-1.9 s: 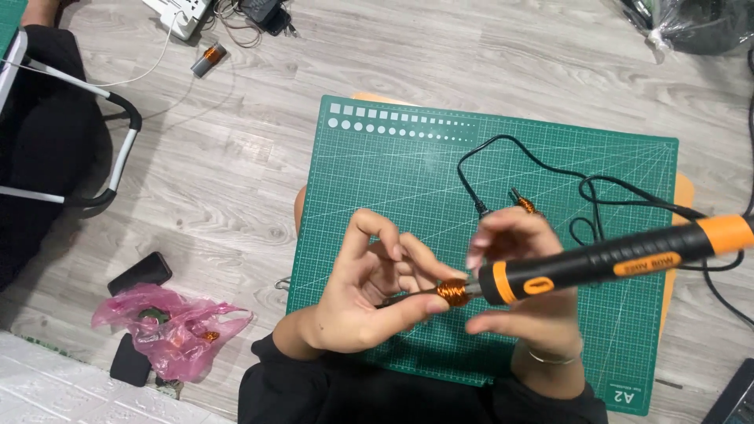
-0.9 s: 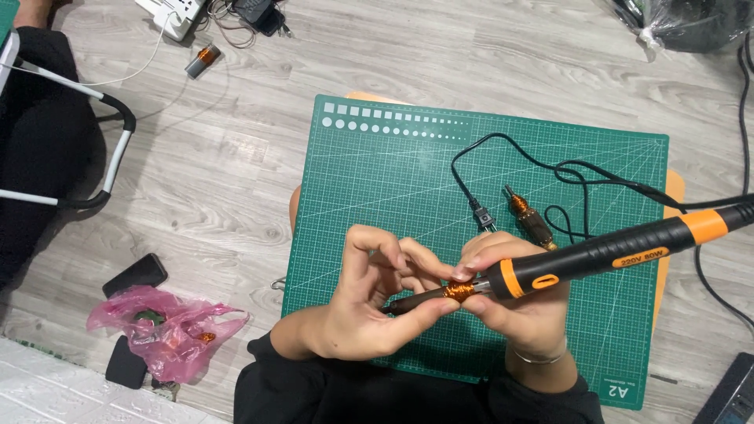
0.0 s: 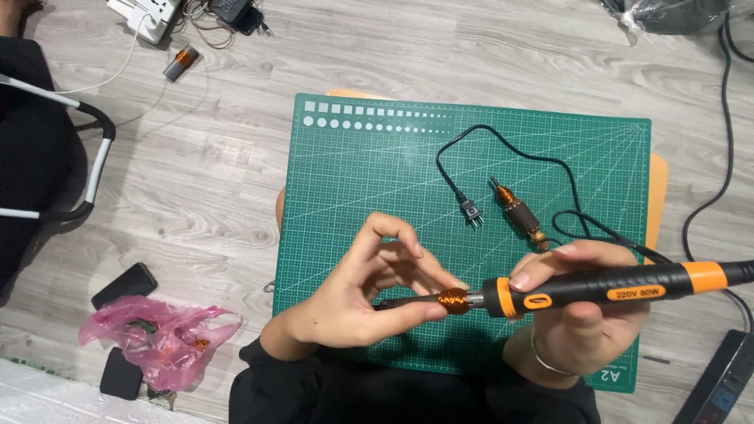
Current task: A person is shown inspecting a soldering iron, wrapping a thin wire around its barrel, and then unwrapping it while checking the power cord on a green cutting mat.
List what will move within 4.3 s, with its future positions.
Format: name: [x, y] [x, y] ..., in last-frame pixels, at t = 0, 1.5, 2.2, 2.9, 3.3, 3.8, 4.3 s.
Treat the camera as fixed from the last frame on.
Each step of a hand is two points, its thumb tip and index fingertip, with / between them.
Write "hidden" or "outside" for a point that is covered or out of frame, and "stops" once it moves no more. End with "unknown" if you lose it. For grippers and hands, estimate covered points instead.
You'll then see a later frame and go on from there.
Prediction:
black and orange soldering iron: [565, 290] [440, 211] [442, 216] [442, 206] stops
copper-wound motor armature: [520, 216] [520, 216] [520, 216] [520, 216] [520, 216] [520, 216] [523, 192]
black power cord with plug: [570, 177] [594, 219] stops
left hand: [434, 313]/[412, 250] [344, 399]/[353, 392] outside [331, 415]/[334, 412] [302, 391]/[314, 359] [384, 327]/[420, 299] [359, 162]/[347, 145]
right hand: [587, 310]/[576, 247] [472, 237]/[458, 214] [449, 252]/[437, 229] [496, 338]/[483, 320] outside/[550, 406] [459, 371]/[449, 330] [514, 214]/[540, 192]

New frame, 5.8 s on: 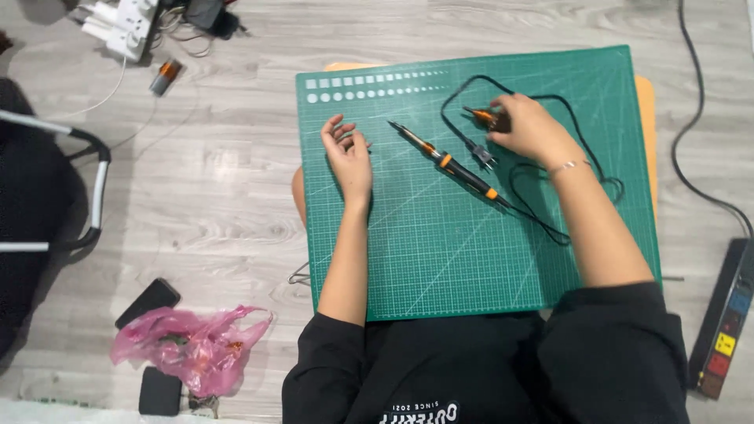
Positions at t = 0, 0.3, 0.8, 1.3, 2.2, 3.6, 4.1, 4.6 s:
black and orange soldering iron: [449, 164] [449, 164] [449, 164] [449, 164] [449, 164] [438, 168] [407, 136] [413, 137]
copper-wound motor armature: [502, 122] [489, 131] stops
black power cord with plug: [583, 141] [583, 130] [571, 131] [564, 136] [541, 167] hidden hidden [612, 247]
left hand: [358, 132]/[339, 116] [355, 129]/[337, 114] [357, 127]/[338, 111] [352, 138]/[335, 121] [336, 141]/[325, 126] [487, 197]/[498, 191] [446, 168]/[453, 165] [504, 233]/[517, 213]
right hand: [495, 137]/[495, 111] [472, 154]/[477, 137] [471, 155]/[479, 142] [467, 159]/[472, 148] [476, 98]/[474, 84] unknown

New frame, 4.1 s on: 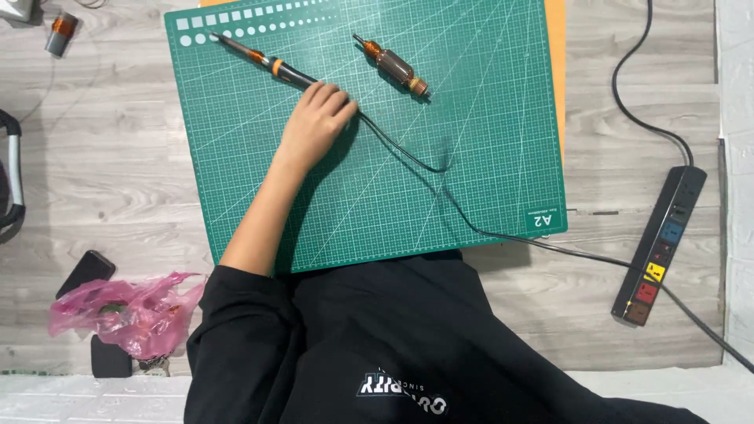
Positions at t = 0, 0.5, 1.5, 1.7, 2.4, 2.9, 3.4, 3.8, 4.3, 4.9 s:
black power cord with plug: hidden [486, 176] [465, 180] [473, 171] [495, 208] [484, 270] [485, 265] [473, 267] [464, 284] [457, 289]
left hand: [348, 106]/[353, 103] [403, 172]/[411, 149] [426, 176]/[418, 171] [426, 176]/[418, 171] [422, 172]/[423, 167] [408, 178]/[417, 168] [421, 234]/[410, 227] [456, 251]/[470, 251] [447, 266]/[445, 256] [445, 268]/[432, 256]

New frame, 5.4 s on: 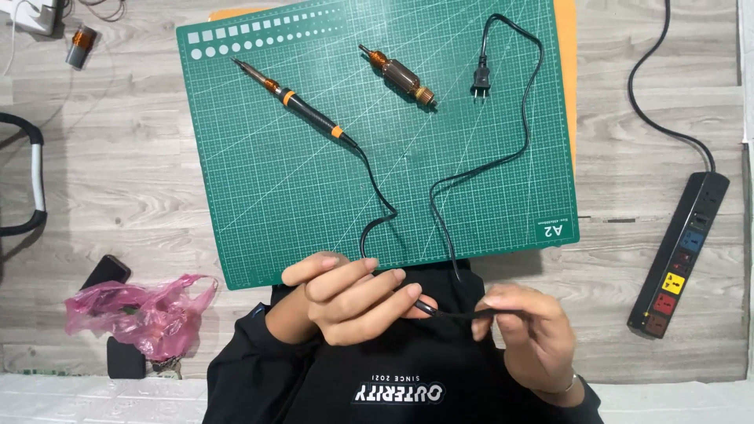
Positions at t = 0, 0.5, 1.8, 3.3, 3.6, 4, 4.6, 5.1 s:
black power cord with plug: [454, 314] [444, 313] [410, 277] [350, 138] [374, 143] [388, 158] [386, 162] [407, 254]
left hand: [428, 295]/[416, 287] [419, 297]/[404, 288] [385, 262]/[323, 250] [328, 216]/[313, 205] [350, 220]/[337, 210] [353, 226]/[343, 212] [365, 223]/[350, 224] [394, 256]/[394, 256]
right hand: [499, 321]/[494, 301] [479, 311]/[481, 294] [441, 278]/[432, 292] [392, 93]/[374, 115] [407, 99]/[385, 122] [431, 104]/[408, 132] [432, 107]/[405, 130] [487, 216]/[495, 242]

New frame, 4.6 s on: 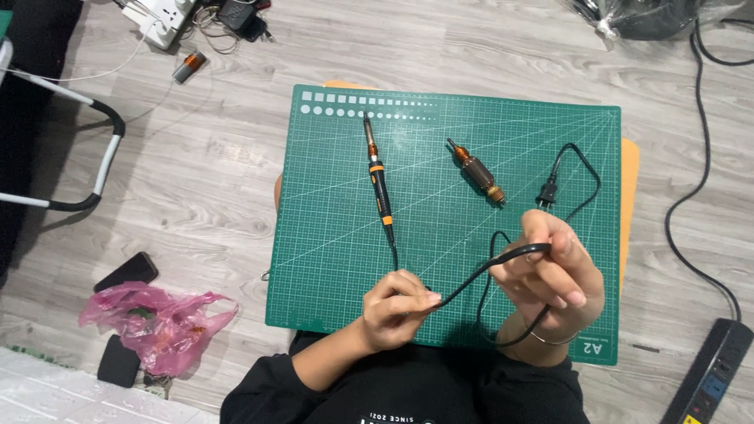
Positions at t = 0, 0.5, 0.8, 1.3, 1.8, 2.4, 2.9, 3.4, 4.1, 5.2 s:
black and orange soldering iron: [378, 177] [378, 177] [378, 177] [361, 175] [351, 174] [364, 174] stops
black power cord with plug: [492, 261] [490, 349] [510, 346] [462, 292] [441, 324] [467, 331] [477, 334] outside [477, 357] [449, 317]
left hand: [439, 303]/[434, 303] [462, 343]/[468, 344] [447, 341]/[449, 339] [361, 279]/[363, 294] [316, 291]/[325, 313] [431, 366]/[457, 335] [441, 354]/[466, 338] outside/[458, 420] [384, 395]/[395, 385] [423, 322]/[438, 323]
right hand: [563, 237]/[539, 250] [602, 343]/[594, 365] [632, 325]/[605, 331] [550, 290]/[535, 287] [508, 331]/[508, 318] [491, 335]/[494, 317] [504, 340]/[508, 320] outside [527, 322]/[524, 305] [496, 345]/[463, 306]

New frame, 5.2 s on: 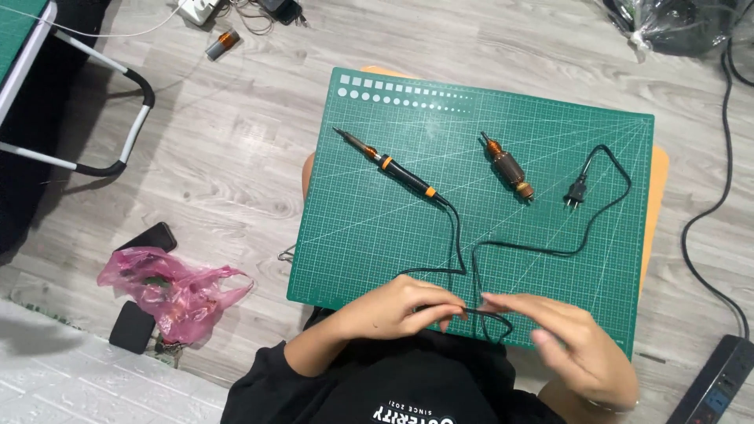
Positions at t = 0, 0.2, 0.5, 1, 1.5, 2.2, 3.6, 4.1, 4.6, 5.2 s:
black and orange soldering iron: [391, 166] [391, 166] [391, 166] [391, 166] [391, 166] [411, 167] [407, 167] [405, 163] [403, 166] [411, 184]
black power cord with plug: [475, 312] [476, 305] [477, 318] [490, 339] [507, 338] [626, 189] [599, 145] [572, 182] [572, 182] [577, 203]
left hand: [449, 314]/[463, 316] [459, 308]/[473, 311] [458, 320]/[470, 314] [470, 342]/[480, 330] [467, 340]/[477, 332] [403, 270]/[402, 246] [402, 267]/[406, 249] [395, 270]/[403, 260] stops
right hand: [521, 342]/[490, 301] [491, 318]/[488, 302] [490, 328]/[488, 319] [513, 353]/[499, 334] [557, 353]/[535, 330] [656, 201]/[667, 191] [622, 153]/[628, 147] [569, 171]/[578, 149] [423, 165]/[408, 145] [427, 193]/[425, 176]

